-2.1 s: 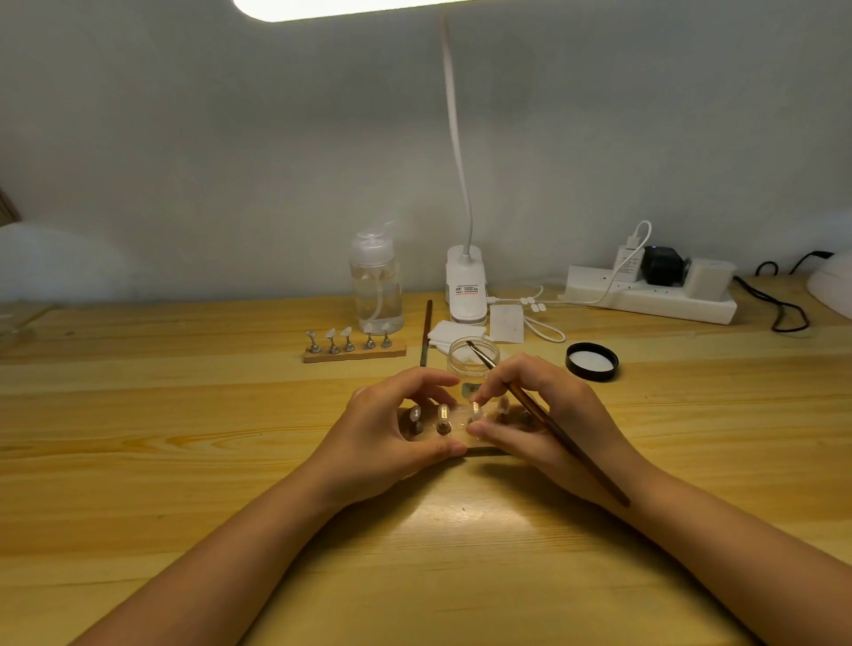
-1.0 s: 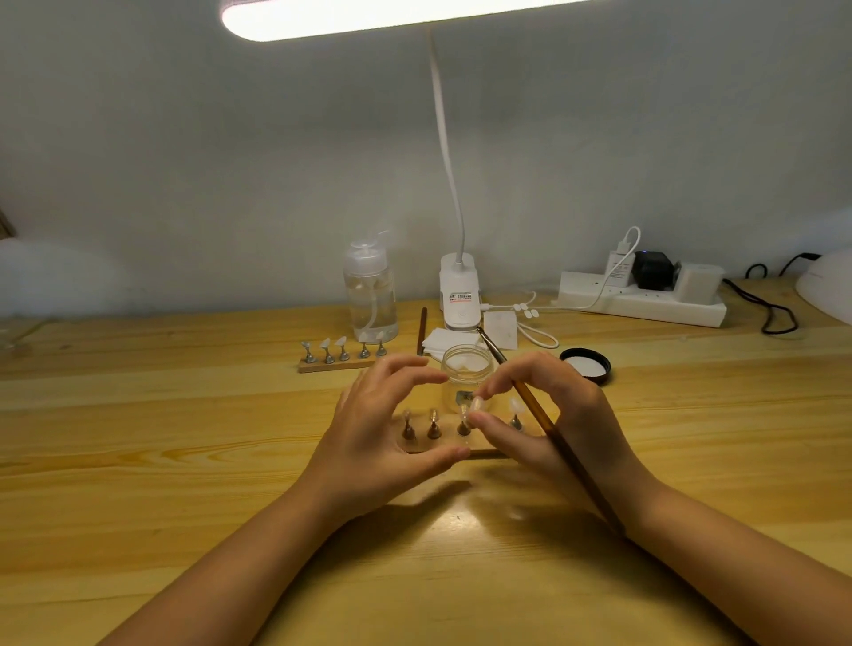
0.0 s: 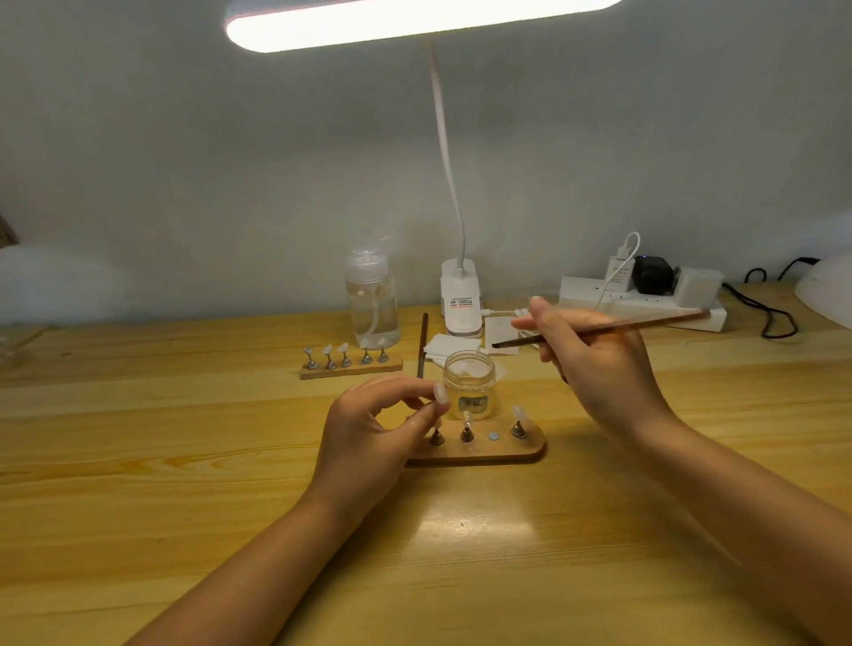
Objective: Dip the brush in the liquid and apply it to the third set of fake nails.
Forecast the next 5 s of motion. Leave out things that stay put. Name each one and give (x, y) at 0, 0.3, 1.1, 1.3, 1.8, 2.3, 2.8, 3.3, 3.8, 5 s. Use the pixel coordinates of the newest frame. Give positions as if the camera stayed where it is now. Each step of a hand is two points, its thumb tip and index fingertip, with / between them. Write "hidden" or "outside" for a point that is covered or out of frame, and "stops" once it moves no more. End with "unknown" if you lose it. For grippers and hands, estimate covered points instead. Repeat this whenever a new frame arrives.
brown-handled nail brush: (599, 329) (512, 310) (552, 303) (568, 298) (584, 397) (565, 419) (575, 416) (572, 417) (565, 421) (579, 422)
right hand: (531, 298)/(508, 314) (451, 312)/(490, 323) (493, 292)/(522, 315) (510, 284)/(537, 309) (524, 349)/(501, 367) (508, 368)/(477, 389) (524, 364)/(488, 385) (515, 366)/(483, 388) (500, 369)/(479, 391) (521, 368)/(489, 407)

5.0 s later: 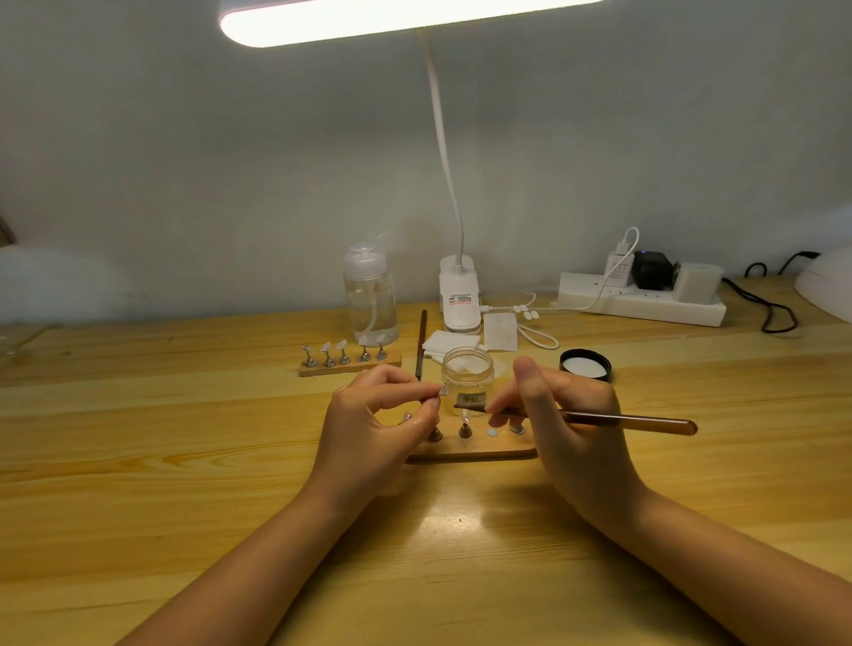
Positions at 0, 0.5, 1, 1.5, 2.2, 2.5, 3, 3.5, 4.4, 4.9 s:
brown-handled nail brush: (576, 417) (583, 413) (559, 426) (553, 425) (579, 421) (573, 413) (576, 416) (557, 413) (562, 415) (576, 414)
right hand: (519, 364)/(486, 403) (534, 359)/(497, 400) (506, 367)/(470, 388) (503, 367)/(468, 391) (525, 357)/(484, 397) (517, 359)/(483, 402) (511, 364)/(483, 394) (494, 361)/(470, 386) (507, 358)/(474, 396) (516, 351)/(484, 402)

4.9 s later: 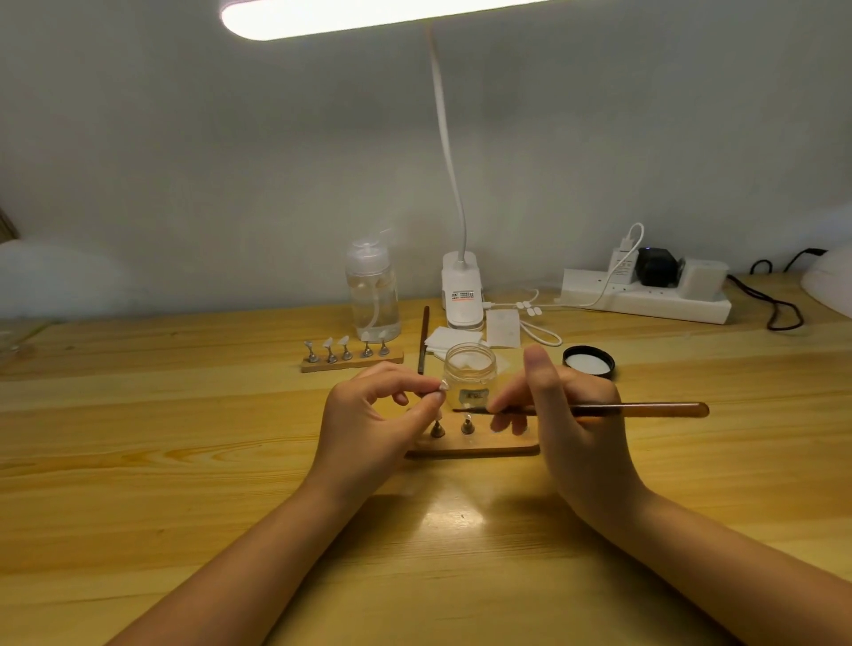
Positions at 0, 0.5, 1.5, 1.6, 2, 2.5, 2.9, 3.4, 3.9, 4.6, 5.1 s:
brown-handled nail brush: (580, 410) (586, 404) (493, 318) (494, 317) (544, 293) (574, 289) (560, 299) (611, 309) (582, 401) (561, 396) (571, 405)
left hand: (443, 394)/(452, 379) (443, 395)/(449, 375) (438, 385)/(448, 365) (436, 386)/(445, 366) (440, 387)/(450, 365) (438, 389)/(448, 370) (439, 386)/(449, 367) stops
right hand: (519, 347)/(487, 398) (524, 348)/(489, 381) (437, 321)/(471, 336) (438, 318)/(473, 333) (495, 272)/(517, 309) (530, 266)/(548, 307) (517, 272)/(532, 314) (561, 276)/(557, 305) (502, 361)/(488, 374) (492, 365)/(477, 377) (505, 356)/(479, 385)

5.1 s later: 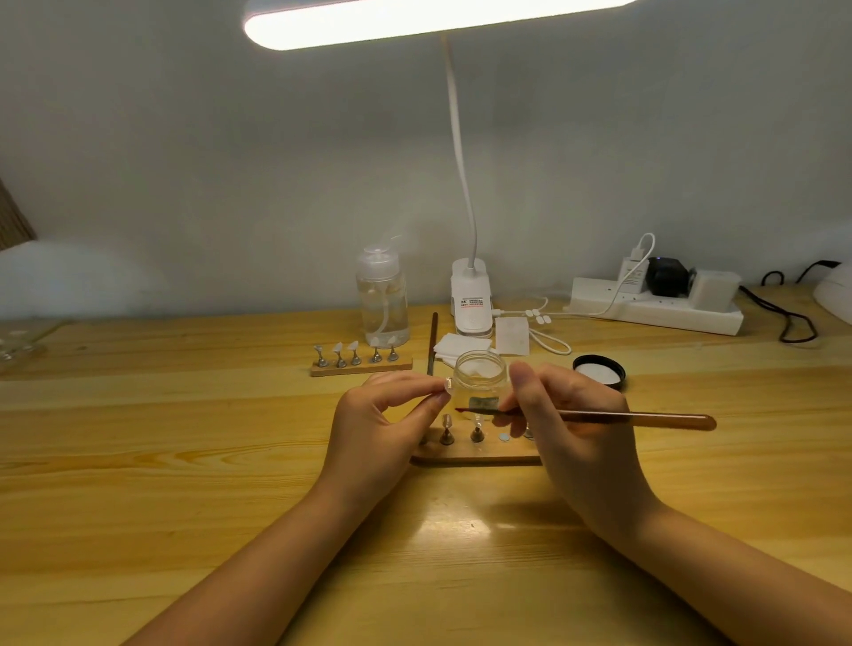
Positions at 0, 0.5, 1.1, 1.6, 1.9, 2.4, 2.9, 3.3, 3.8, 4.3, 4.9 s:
brown-handled nail brush: (586, 417) (586, 412) (585, 415) (583, 423) (582, 425) (607, 418) (580, 409) (578, 414) (600, 416) (588, 419) (596, 415)
left hand: (447, 397)/(456, 371) (448, 399)/(455, 370) (456, 396)/(458, 375) (450, 397)/(460, 379) (452, 398)/(464, 382) (454, 400)/(466, 385) stops
right hand: (519, 366)/(492, 394) (522, 361)/(499, 386) (525, 367)/(493, 402) (523, 372)/(503, 389) (520, 373)/(492, 404) (545, 356)/(512, 403) (530, 353)/(496, 388) (529, 361)/(494, 396) (546, 357)/(506, 403) (536, 360)/(501, 398) (537, 361)/(503, 408)

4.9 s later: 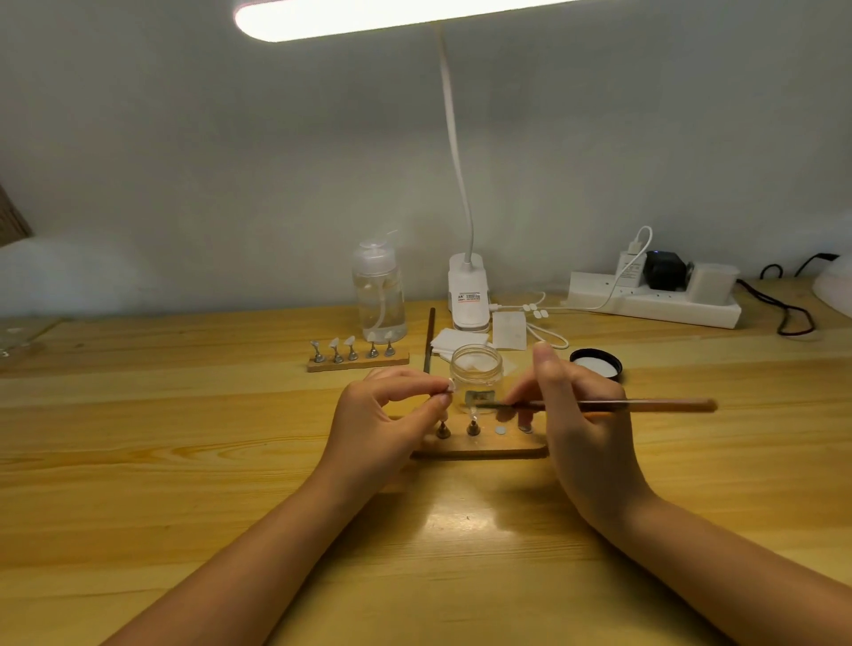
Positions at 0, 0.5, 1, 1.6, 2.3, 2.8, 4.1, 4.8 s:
brown-handled nail brush: (590, 406) (589, 412) (579, 417) (580, 405) (576, 399) (617, 392) (579, 395) (565, 411)
small fake nail on metal stand: (451, 386) (446, 391) (451, 388) (448, 386) (449, 387) (442, 379) (509, 380) (502, 414)
left hand: (452, 392)/(465, 378) (454, 398)/(459, 384) (457, 396)/(461, 377) (454, 392)/(459, 376) (452, 397)/(459, 382) (450, 397)/(449, 378) (483, 431)/(466, 365) (480, 449)/(462, 402)
right hand: (531, 353)/(497, 400) (535, 351)/(501, 384) (521, 354)/(490, 390) (531, 350)/(492, 394) (532, 336)/(491, 380) (612, 336)/(525, 354) (497, 384)/(516, 353) (496, 417)/(499, 388)

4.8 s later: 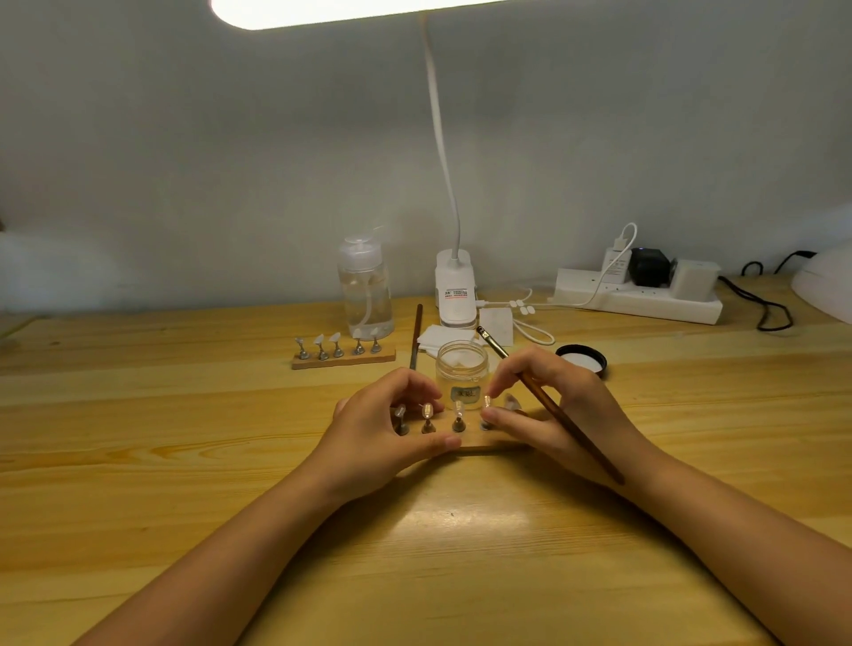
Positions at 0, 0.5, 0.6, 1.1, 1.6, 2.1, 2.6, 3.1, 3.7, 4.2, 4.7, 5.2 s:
brown-handled nail brush: (550, 406) (565, 394) (571, 394) (582, 383) (537, 407) (543, 404) (605, 344) (507, 298) (499, 293) (542, 299) (575, 294) (569, 371)
large fake nail on metal stand: (513, 405) (513, 405) (513, 405) (515, 393) (465, 392) (442, 389) (414, 371) (417, 372) (411, 372) (414, 371) (414, 368) (422, 368)
left hand: (465, 445)/(447, 398) (465, 441)/(448, 397) (465, 442)/(449, 398) (463, 442)/(448, 396) (484, 427)/(461, 391) (459, 398)/(453, 383) (430, 387)/(442, 370) (432, 392)/(438, 376) (427, 385)/(436, 368) (428, 385)/(435, 369) (425, 383)/(433, 364) (428, 383)/(439, 360)
right hand: (482, 413)/(485, 384) (493, 415)/(497, 373) (502, 414)/(505, 377) (507, 386)/(512, 364) (447, 402)/(465, 360) (466, 366)/(474, 344) (575, 297)/(512, 324) (452, 282)/(485, 312) (455, 274)/(475, 308) (501, 270)/(514, 308) (550, 256)/(548, 295) (516, 329)/(487, 348)

